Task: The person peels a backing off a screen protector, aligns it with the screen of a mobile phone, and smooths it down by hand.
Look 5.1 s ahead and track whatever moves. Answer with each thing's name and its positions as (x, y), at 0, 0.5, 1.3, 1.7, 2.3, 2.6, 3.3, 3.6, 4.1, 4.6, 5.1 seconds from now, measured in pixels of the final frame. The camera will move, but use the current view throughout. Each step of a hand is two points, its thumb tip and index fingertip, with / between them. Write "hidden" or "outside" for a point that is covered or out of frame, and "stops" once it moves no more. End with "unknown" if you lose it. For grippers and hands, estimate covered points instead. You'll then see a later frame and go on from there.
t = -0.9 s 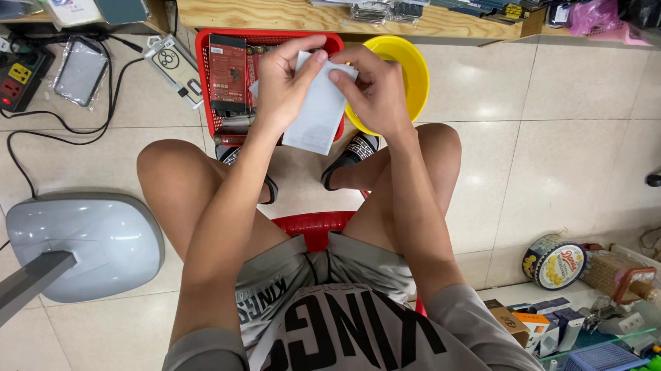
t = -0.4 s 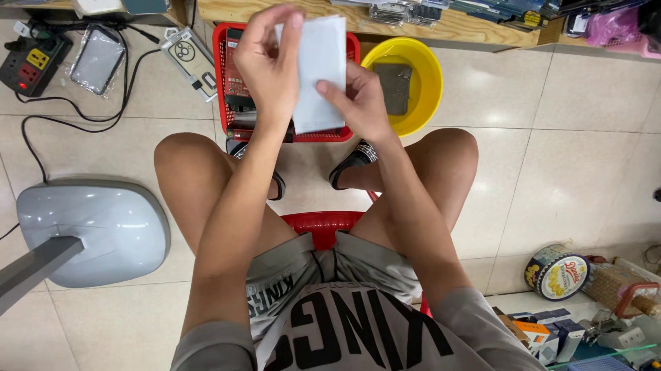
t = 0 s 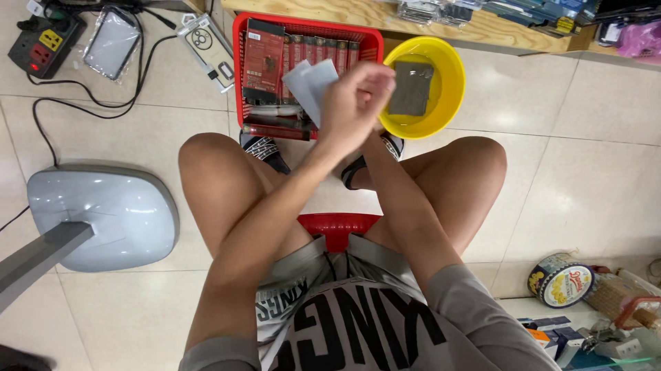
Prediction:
small stack of white sleeves: (310, 88) (304, 79) (325, 63) (321, 58) stops
red screen protector box with handwritten label: (277, 129) (277, 129) (277, 129) (269, 116) (272, 127) (272, 127) (272, 127) (272, 127) (284, 120) (340, 71) (366, 59)
red screen protector box with small white sticker: (262, 62) (262, 62) (262, 62) (262, 62) (262, 62) (267, 57) (285, 65) (264, 63) stops
left hand: (391, 85)/(394, 76) (420, 118)/(421, 109) (411, 125)/(415, 116) (413, 129)/(417, 118) (412, 135)/(414, 122) (416, 135)/(417, 128) (408, 119)/(411, 110) (413, 138)/(417, 126) (402, 117)/(407, 105) (310, 9)/outside (335, 19)/outside
right hand: (331, 86)/(340, 84) (302, 110)/(330, 81) (323, 86)/(348, 74) (272, 141)/(274, 101) (271, 87)/(287, 90) (252, 79)/(287, 80) (296, 85)/(306, 76) (277, 89)/(287, 79) (303, 136)/(297, 119) (358, 107)/(376, 52) (390, 91)/(364, 97)

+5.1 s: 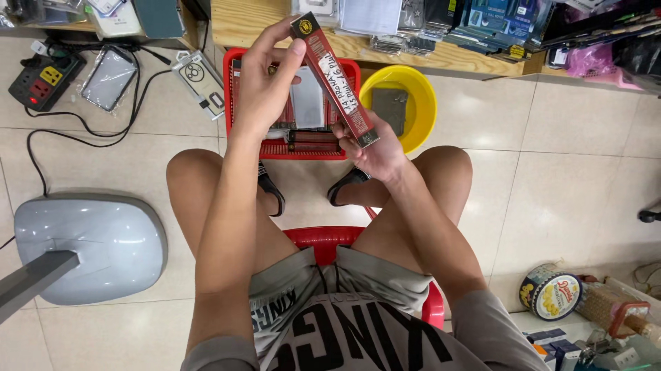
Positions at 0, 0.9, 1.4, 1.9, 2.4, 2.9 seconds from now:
red screen protector box with handwritten label: (334, 80) (323, 120) (293, 104) (262, 89) stops
left hand: (301, 46)/(302, 22) (346, 91)/(353, 73) (316, 69)/(312, 52) (324, 78)/(321, 56) (333, 84)/(332, 68) (335, 91)/(335, 77)
right hand: (358, 108)/(335, 115) (305, 140)/(313, 100) (296, 142)/(315, 123) (356, 29)/(340, 39) (338, 21)/(330, 31) (349, 39)/(348, 40)

